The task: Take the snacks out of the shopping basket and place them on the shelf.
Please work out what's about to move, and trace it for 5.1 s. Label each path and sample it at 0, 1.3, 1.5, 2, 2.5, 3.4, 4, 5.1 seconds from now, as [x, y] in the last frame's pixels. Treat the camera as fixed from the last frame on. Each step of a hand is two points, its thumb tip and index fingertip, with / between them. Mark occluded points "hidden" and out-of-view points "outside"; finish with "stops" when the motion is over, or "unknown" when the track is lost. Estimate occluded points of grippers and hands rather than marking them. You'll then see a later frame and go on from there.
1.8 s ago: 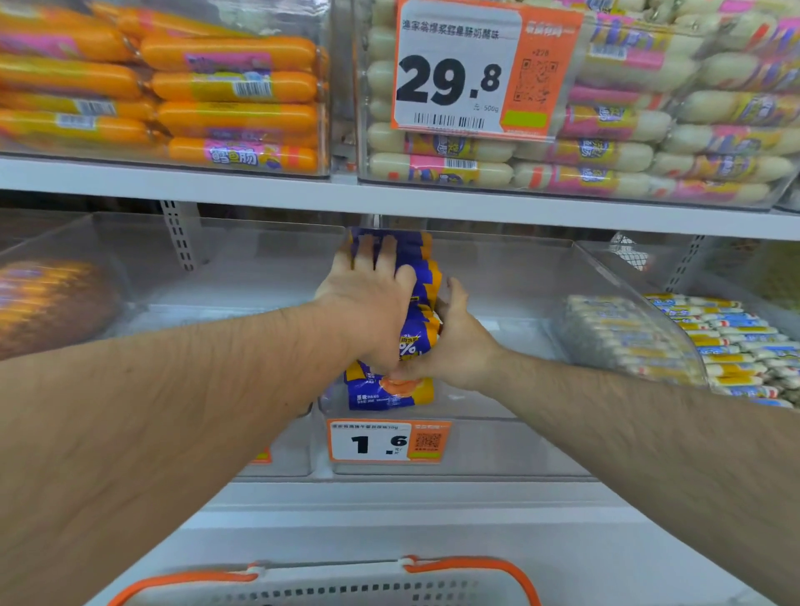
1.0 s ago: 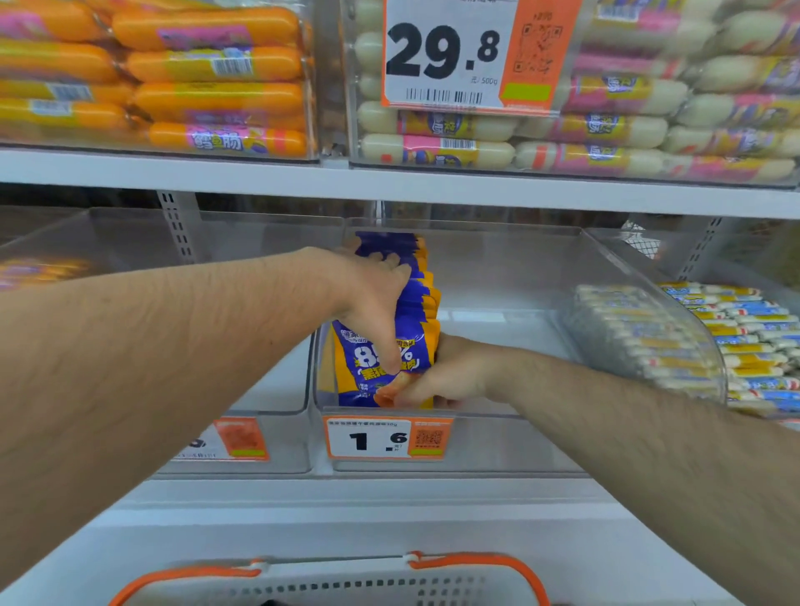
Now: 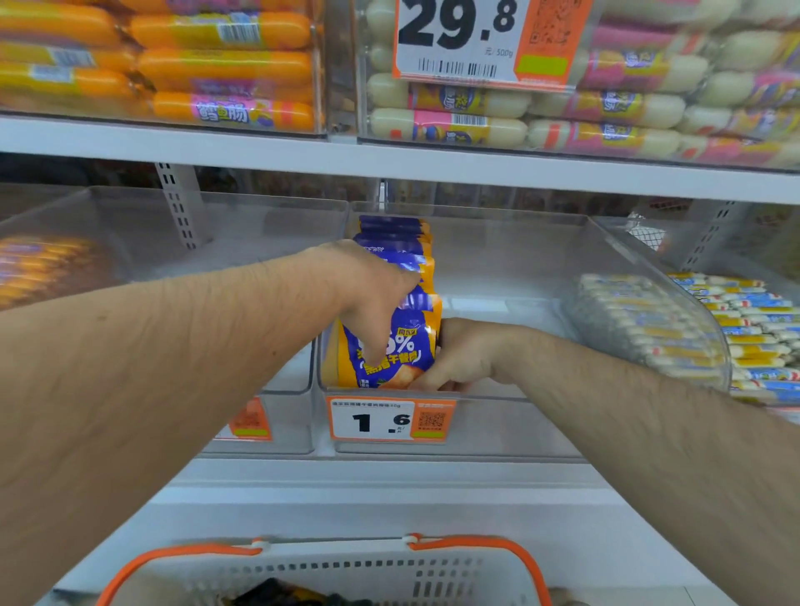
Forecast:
purple snack packet: hidden hidden hidden outside [406, 498] [390, 373] stops
left hand: [378, 366]/[408, 283] outside/[403, 602] outside outside/[443, 596] [400, 505]/[382, 444] [393, 539]/[386, 511] outside [401, 518]/[386, 470]
right hand: [404, 395]/[398, 372] outside outside outside [399, 477]/[399, 470] [443, 328]/[458, 292] outside [417, 503]/[421, 488]

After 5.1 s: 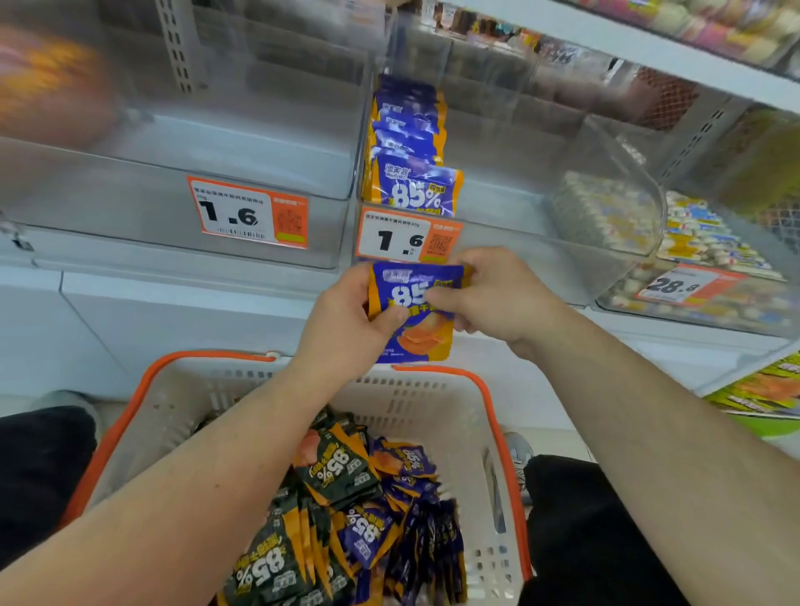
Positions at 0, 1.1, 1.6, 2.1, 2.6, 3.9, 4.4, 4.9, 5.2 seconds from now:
purple snack packet: [414, 311] [415, 208] [416, 202] [416, 202] [416, 202] hidden hidden hidden hidden
purple snack packet: hidden hidden hidden [406, 477] [400, 436] [432, 191] [410, 212] [418, 210] [418, 210]
left hand: [409, 309]/[402, 273] [410, 339]/[403, 319] [392, 458]/[393, 439] [386, 450]/[391, 431] [403, 384]/[405, 399] [381, 270]/[374, 249] [384, 314]/[382, 303] [384, 426]/[388, 413] [380, 454]/[385, 439]
right hand: [424, 298]/[427, 288] [445, 187]/[451, 195] [433, 472]/[438, 480] [426, 492]/[416, 497] [445, 377]/[427, 394] [488, 154]/[488, 162] [456, 181]/[456, 212] [400, 326]/[395, 328] [418, 508]/[410, 501]

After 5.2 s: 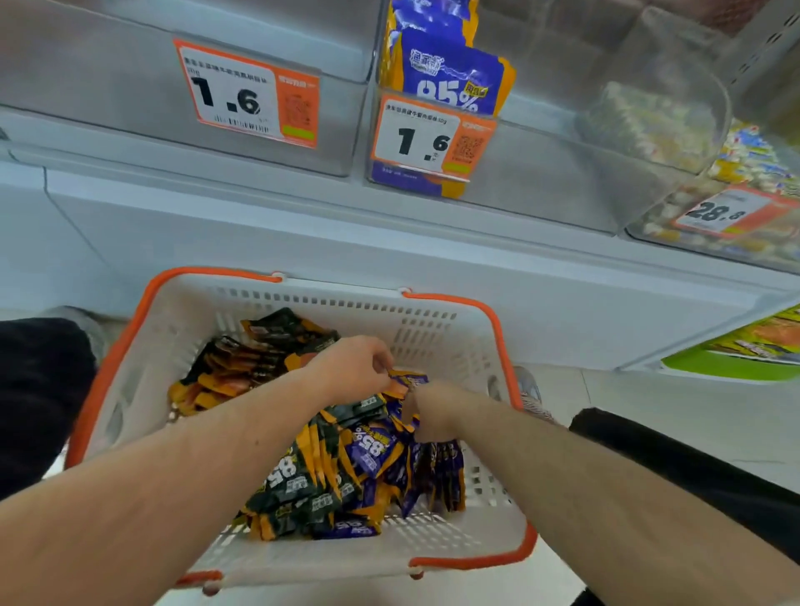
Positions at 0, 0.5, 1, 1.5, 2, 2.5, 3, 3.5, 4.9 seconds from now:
purple snack packet: hidden [418, 404] [437, 334] [446, 258] [501, 31] [446, 97] [443, 107] [443, 107] hidden
left hand: [389, 377]/[393, 363] [414, 376]/[408, 358] [444, 269]/[459, 312] [427, 258]/[445, 232] [405, 168]/[399, 150] [413, 214]/[409, 200] [426, 262]/[425, 250] [401, 381]/[401, 359] [419, 177]/[408, 144]
right hand: [423, 428]/[414, 423] [436, 376]/[428, 380] [463, 283]/[458, 275] [453, 193]/[468, 175] outside [502, 47]/[491, 55] [491, 72]/[504, 54] [449, 440]/[434, 441] [584, 6]/outside

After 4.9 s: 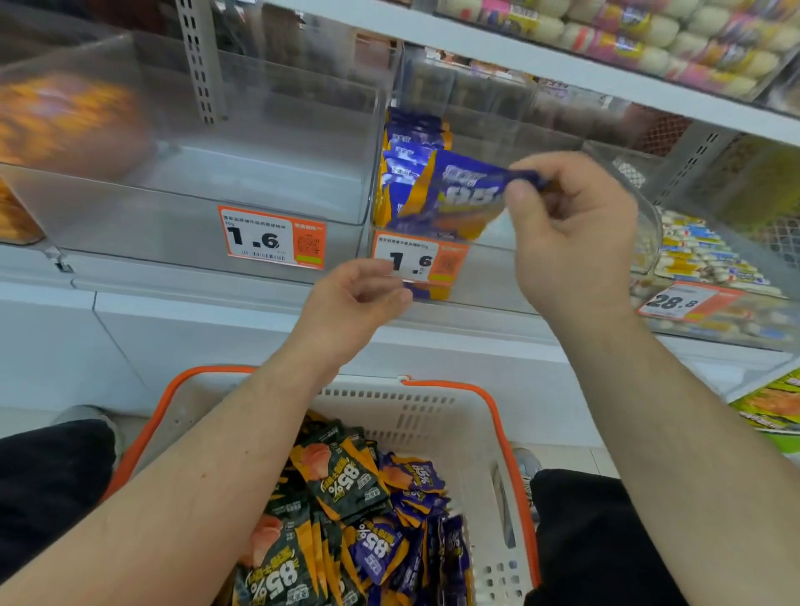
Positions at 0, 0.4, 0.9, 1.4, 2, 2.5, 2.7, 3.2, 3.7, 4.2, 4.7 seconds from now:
purple snack packet: [460, 197] [429, 215] [423, 232] [423, 232] [423, 232] [423, 232] [423, 232] [423, 232] [423, 232] hidden hidden
purple snack packet: hidden hidden hidden hidden [460, 528] [432, 378] [420, 369] [428, 352] [461, 185] [422, 230] [423, 235]
left hand: [407, 292]/[397, 266] [409, 316]/[398, 292] [420, 356]/[414, 332] [408, 488]/[413, 470] [415, 483]/[411, 447] [426, 372]/[399, 359] [461, 398]/[436, 356] [417, 369]/[424, 350] [404, 291]/[400, 278] [415, 330]/[412, 316] [424, 430]/[430, 410]
right hand: [515, 185]/[507, 172] [466, 193]/[455, 178] [463, 219]/[464, 185] [451, 511]/[452, 522] [464, 480]/[457, 491] [461, 347]/[442, 312] [430, 338]/[424, 290] [440, 308]/[447, 317] [511, 163]/[504, 161] [449, 205]/[444, 201] [435, 311]/[429, 307]

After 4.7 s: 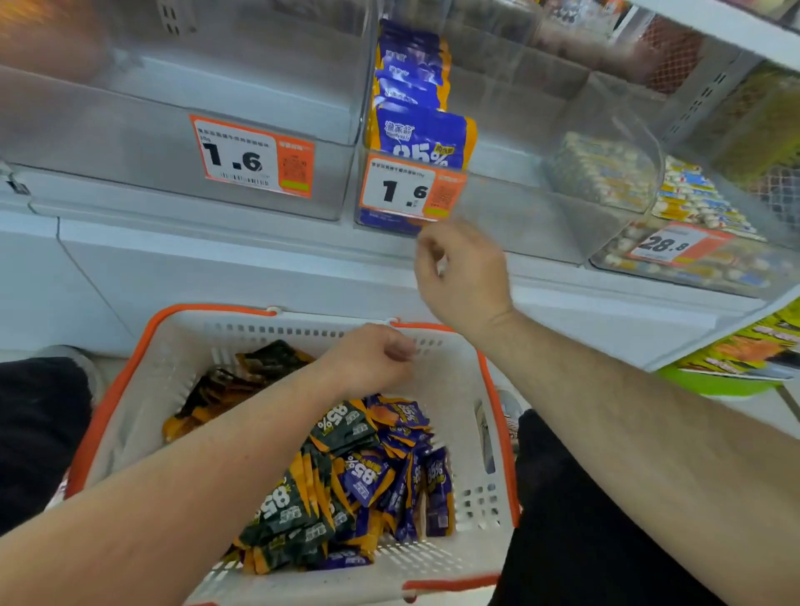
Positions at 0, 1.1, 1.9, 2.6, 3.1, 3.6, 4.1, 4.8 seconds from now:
purple snack packet: hidden hidden [401, 290] [467, 77] [426, 143] [434, 148] [432, 155] [425, 162]
left hand: [414, 366]/[420, 348] [390, 412]/[396, 407] [390, 301]/[395, 285] [394, 210]/[377, 179] [408, 214]/[405, 185] [433, 153]/[426, 93] [473, 155]/[428, 110] [442, 150]/[420, 111]
right hand: [429, 244]/[423, 241] [421, 467]/[422, 472] [432, 221]/[432, 208] [524, 59]/[522, 42] [453, 120]/[449, 122] [483, 65]/[487, 98] [432, 77]/[414, 136] [420, 113]/[406, 122]

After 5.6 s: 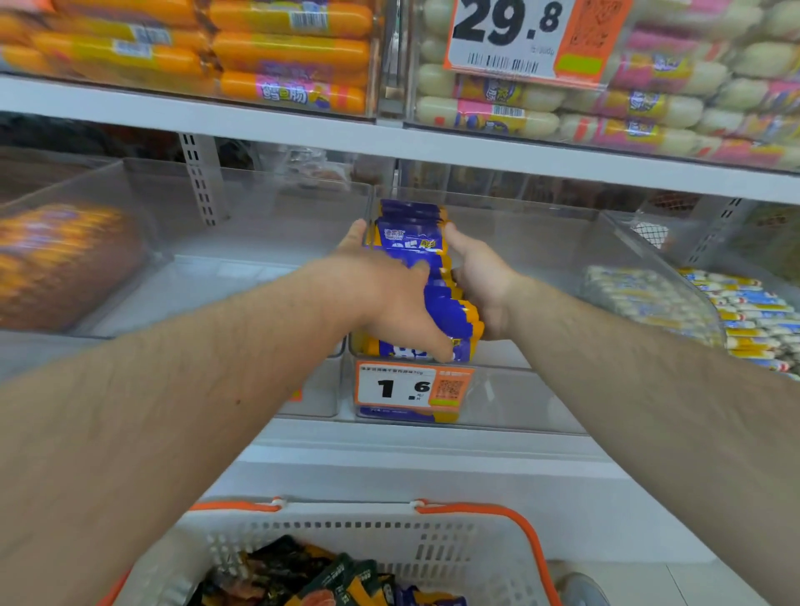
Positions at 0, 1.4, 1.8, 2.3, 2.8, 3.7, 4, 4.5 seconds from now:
dark green snack packet: [340, 594] [340, 594] [340, 594] [322, 605] outside [263, 506] [254, 500] [222, 511]
left hand: [456, 349]/[419, 295] [373, 373]/[392, 310] [233, 526]/[259, 485] [193, 601]/[208, 595] outside/[246, 526] [222, 532]/[215, 508] [224, 503]/[228, 476] [202, 494]/[208, 469]
right hand: [437, 222]/[404, 267] [376, 310]/[388, 330] [281, 567]/[286, 569] outside [231, 592]/[226, 603] [285, 476]/[277, 509] [286, 466]/[283, 533] [206, 569]/[225, 506]

